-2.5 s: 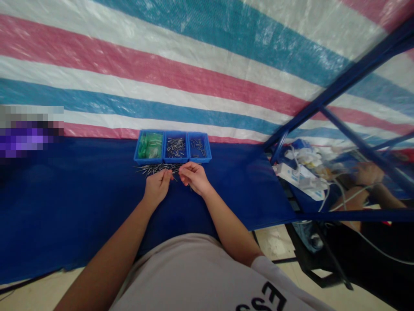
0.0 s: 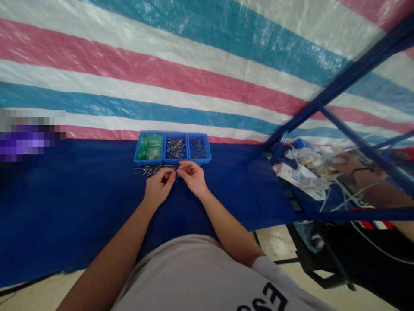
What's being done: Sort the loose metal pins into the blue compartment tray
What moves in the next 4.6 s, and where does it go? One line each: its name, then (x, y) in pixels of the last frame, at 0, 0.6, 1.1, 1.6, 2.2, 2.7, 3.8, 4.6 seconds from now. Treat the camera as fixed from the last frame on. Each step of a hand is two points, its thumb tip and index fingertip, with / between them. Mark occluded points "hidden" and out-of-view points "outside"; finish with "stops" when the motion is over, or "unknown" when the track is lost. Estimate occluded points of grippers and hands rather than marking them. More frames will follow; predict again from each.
right hand: (177, 170)/(179, 163) (178, 170)/(180, 165) (175, 173)/(177, 167) (178, 171)/(176, 168) (177, 172)/(175, 171) (176, 173)/(173, 172) (176, 172)/(175, 173) (177, 171)/(177, 177)

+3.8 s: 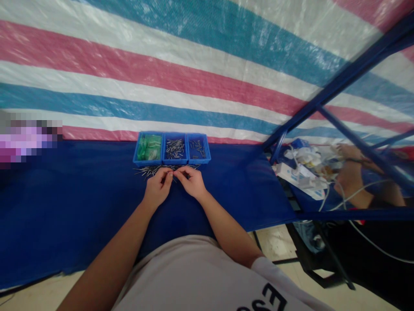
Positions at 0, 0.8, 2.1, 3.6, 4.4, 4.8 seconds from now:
small metal pin: (173, 172) (175, 173) (188, 162) hidden hidden hidden
right hand: (175, 173)/(174, 174) (176, 171)/(176, 178) (190, 161)/(187, 160) (176, 174)/(176, 170) (176, 172)/(174, 169) (175, 173)/(173, 172)

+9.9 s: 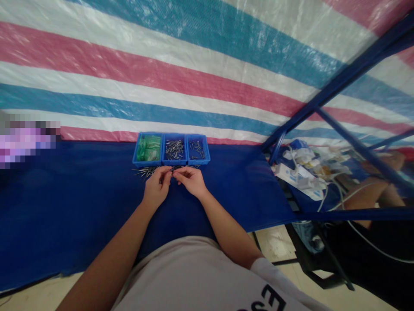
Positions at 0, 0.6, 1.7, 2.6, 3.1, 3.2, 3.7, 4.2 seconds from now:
small metal pin: (173, 172) (173, 172) (191, 158) (196, 151) hidden hidden hidden hidden
right hand: (173, 174)/(173, 173) (174, 173)/(173, 172) (193, 158)/(194, 152) (199, 154)/(197, 152) (194, 156)/(190, 151) (194, 155)/(191, 151) (193, 156)/(189, 149) (194, 151)/(191, 147)

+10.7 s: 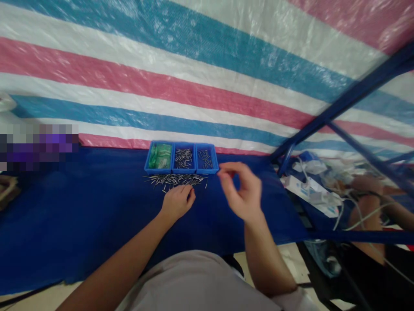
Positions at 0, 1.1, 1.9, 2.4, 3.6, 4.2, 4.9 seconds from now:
small metal pin: hidden (197, 184) (189, 178) stops
left hand: (192, 191)/(192, 191) (189, 188)/(191, 182) (184, 185)/(187, 180) (184, 183)/(187, 179) (183, 182)/(182, 181) stops
right hand: (218, 179)/(214, 170) (199, 186)/(198, 182) (190, 180)/(193, 178) (191, 181)/(192, 178) stops

